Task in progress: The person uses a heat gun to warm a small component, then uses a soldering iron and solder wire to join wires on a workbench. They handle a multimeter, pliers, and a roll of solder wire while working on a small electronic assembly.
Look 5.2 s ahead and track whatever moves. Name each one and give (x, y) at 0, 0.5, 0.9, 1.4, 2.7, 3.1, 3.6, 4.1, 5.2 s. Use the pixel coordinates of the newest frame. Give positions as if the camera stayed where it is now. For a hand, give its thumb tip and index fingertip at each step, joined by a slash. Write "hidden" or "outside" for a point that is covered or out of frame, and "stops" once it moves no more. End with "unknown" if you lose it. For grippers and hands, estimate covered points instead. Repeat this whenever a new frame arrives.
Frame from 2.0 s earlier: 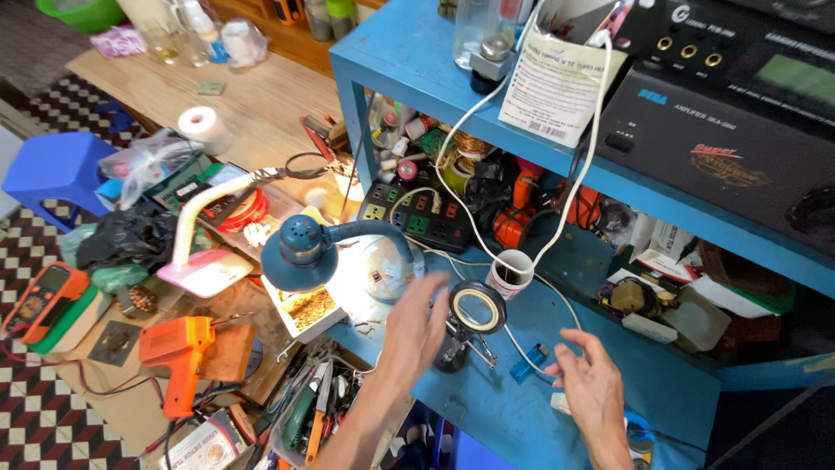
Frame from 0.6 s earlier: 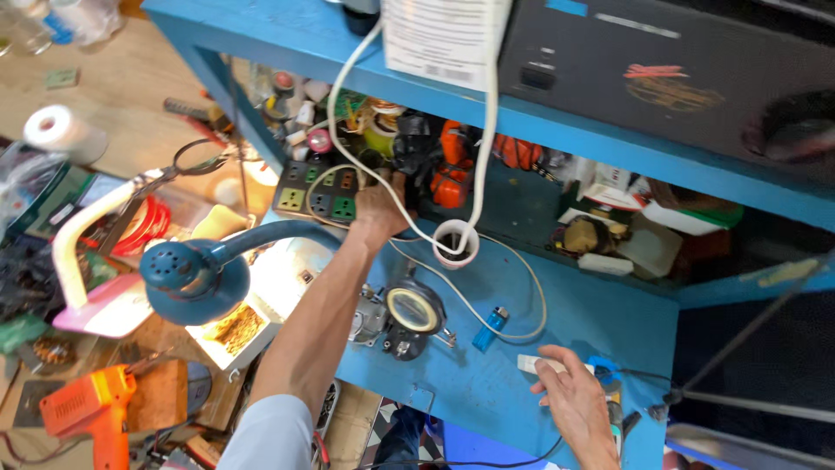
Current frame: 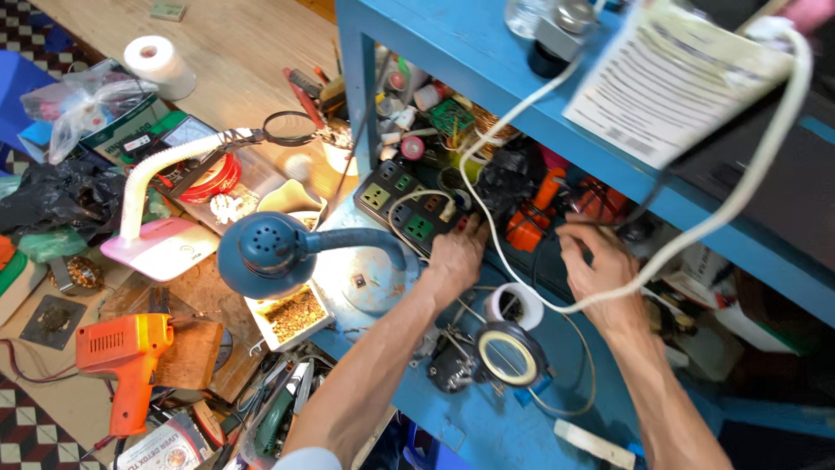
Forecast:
blue spool of solder wire: hidden hidden hidden hidden hidden (476, 206) (454, 187) (442, 441) (269, 444)
small round tin of metal wool: hidden hidden hidden hidden hidden hidden hidden (421, 419) outside
left hand: (472, 257)/(485, 220) (487, 206)/(483, 197) (457, 173)/(465, 165) (470, 204)/(470, 166) (470, 207)/(452, 157) (489, 194)/(450, 135) (467, 168)/(426, 105) (445, 446)/(390, 373) outside
right hand: (567, 236)/(566, 223) (563, 256)/(558, 245) (579, 327)/(571, 317) (572, 343)/(565, 340) (553, 356)/(547, 355) (556, 360)/(550, 355) (581, 407)/(569, 396) (473, 421)/(436, 376) (260, 411)/(265, 423)

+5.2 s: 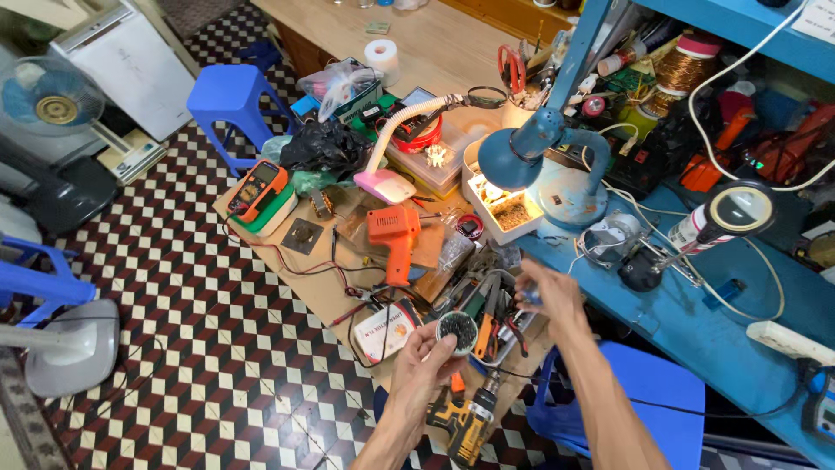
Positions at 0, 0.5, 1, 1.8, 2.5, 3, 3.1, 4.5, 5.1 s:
blue spool of solder wire: (528, 295) (536, 246) (567, 351) (458, 373) (360, 393) (437, 309) (447, 298) (418, 226) (404, 206)
small round tin of metal wool: (457, 332) (342, 354) (305, 313) (218, 237) (457, 206) (480, 200) stops
white two-compartment box of rosin: (502, 205) (515, 201) (544, 278) (292, 232) (281, 207) stops
left hand: (449, 339)/(448, 330) (336, 359)/(339, 353) (301, 317)/(307, 317) (211, 242)/(225, 246) (453, 203)/(458, 200) (483, 205)/(482, 206) (453, 171)/(460, 165) (406, 227)/(427, 222) (394, 216)/(417, 192)
right hand: (526, 266)/(521, 282) (532, 221)/(524, 230) (567, 321)/(562, 337) (312, 263)/(316, 278) (381, 385)/(382, 370) (461, 309)/(450, 298) (466, 295)/(461, 288) (404, 239)/(438, 217) (400, 223)/(413, 215)

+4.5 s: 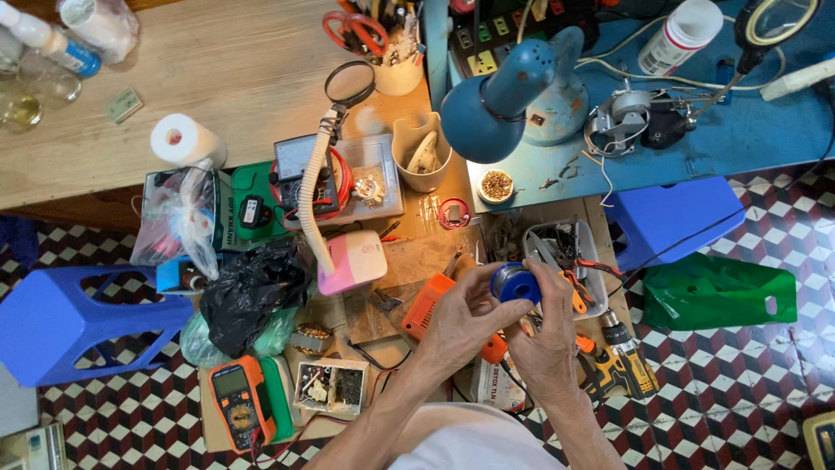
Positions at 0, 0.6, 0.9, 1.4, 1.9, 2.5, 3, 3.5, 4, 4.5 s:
blue spool of solder wire: (517, 286) (489, 283) (489, 289) (486, 289) (476, 286) (474, 278) (472, 284) (425, 271) (378, 266) (390, 269)
left hand: (524, 306)/(511, 270) (488, 302)/(487, 260) (486, 306)/(484, 261) (485, 303)/(474, 255) (477, 298)/(455, 251) (476, 288)/(452, 242) (477, 296)/(459, 249) (421, 284)/(410, 232) (375, 268)/(376, 247) (424, 241)/(441, 229)
right hand: (506, 307)/(531, 261) (507, 305)/(512, 286) (512, 308)/(514, 295) (511, 312)/(511, 298) (512, 287)/(517, 270) (504, 274)/(501, 270) (520, 262)/(527, 248) (575, 264)/(569, 247) (520, 227)/(499, 221) (413, 222)/(409, 220)

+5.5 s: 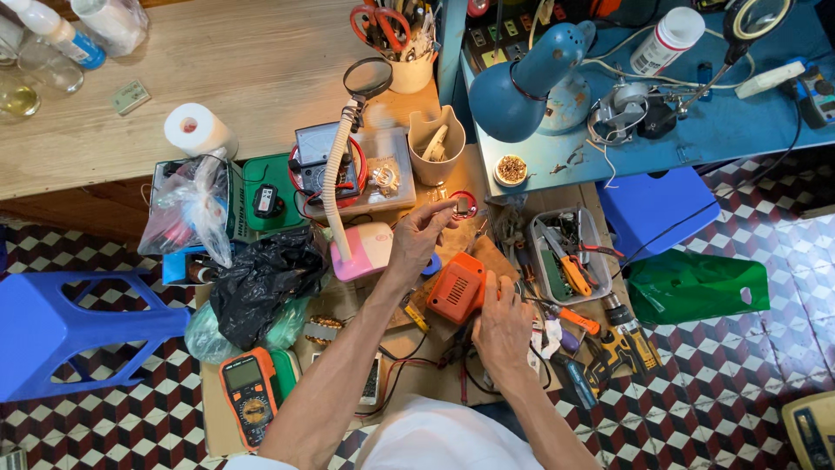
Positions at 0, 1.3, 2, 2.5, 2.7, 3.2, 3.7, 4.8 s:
orange soldering gun: (458, 290) (529, 351) (526, 356) (583, 276) (583, 227) (566, 221) (565, 228) (572, 215)
left hand: (448, 212)/(455, 202) (465, 262)/(464, 251) (466, 264)/(465, 251) (475, 203)/(474, 203) (485, 186)/(483, 187) (488, 186)/(484, 188) (494, 186)/(489, 189) (494, 187)/(489, 192)
right hand: (486, 316)/(493, 270) (511, 355)/(506, 339) (503, 358)/(496, 342) (537, 289)/(542, 282) (540, 246)/(546, 249) (527, 251)/(533, 243) (529, 254)/(536, 248) (530, 237)/(534, 245)

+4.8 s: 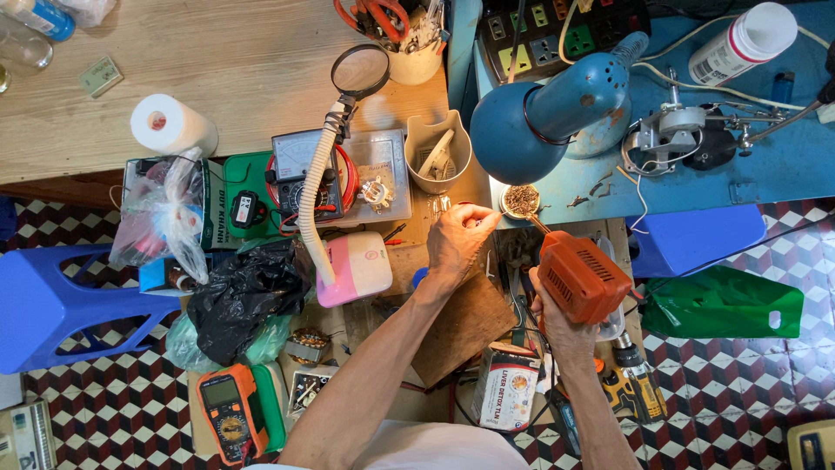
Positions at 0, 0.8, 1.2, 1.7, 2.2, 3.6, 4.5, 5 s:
left hand: (497, 218)/(490, 221) (497, 219)/(490, 221) (498, 219)/(492, 221) (498, 219)/(491, 223) (497, 218)/(492, 221) (456, 319)/(441, 282) stops
right hand: (532, 281)/(536, 287) (532, 280)/(536, 283) (533, 279)/(538, 280) (531, 279)/(536, 280) (531, 279)/(535, 279) (539, 298)/(543, 280) (534, 287)/(544, 282) (534, 277)/(539, 279)

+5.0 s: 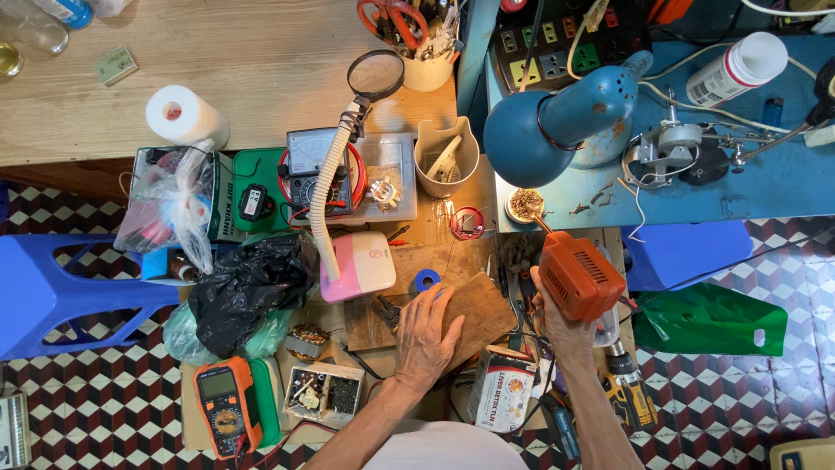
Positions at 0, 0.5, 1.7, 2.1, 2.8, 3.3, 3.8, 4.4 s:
orange soldering gun: (579, 275) (578, 277) (586, 304) (599, 292) (583, 282) (577, 275) (570, 276) (565, 272)
left hand: (459, 319)/(447, 287) (460, 319)/(447, 286) (460, 319)/(449, 287) (460, 320)/(449, 287) (461, 319)/(451, 286) (535, 308)/(525, 257) (524, 252)/(556, 259) (529, 242)/(574, 257)
right hand: (534, 282)/(538, 284) (535, 286)/(542, 281) (553, 320)/(563, 304) (548, 295)/(553, 281) (590, 253)/(565, 250) (596, 255)/(566, 241) (584, 256)/(560, 242) (584, 305)/(616, 274)

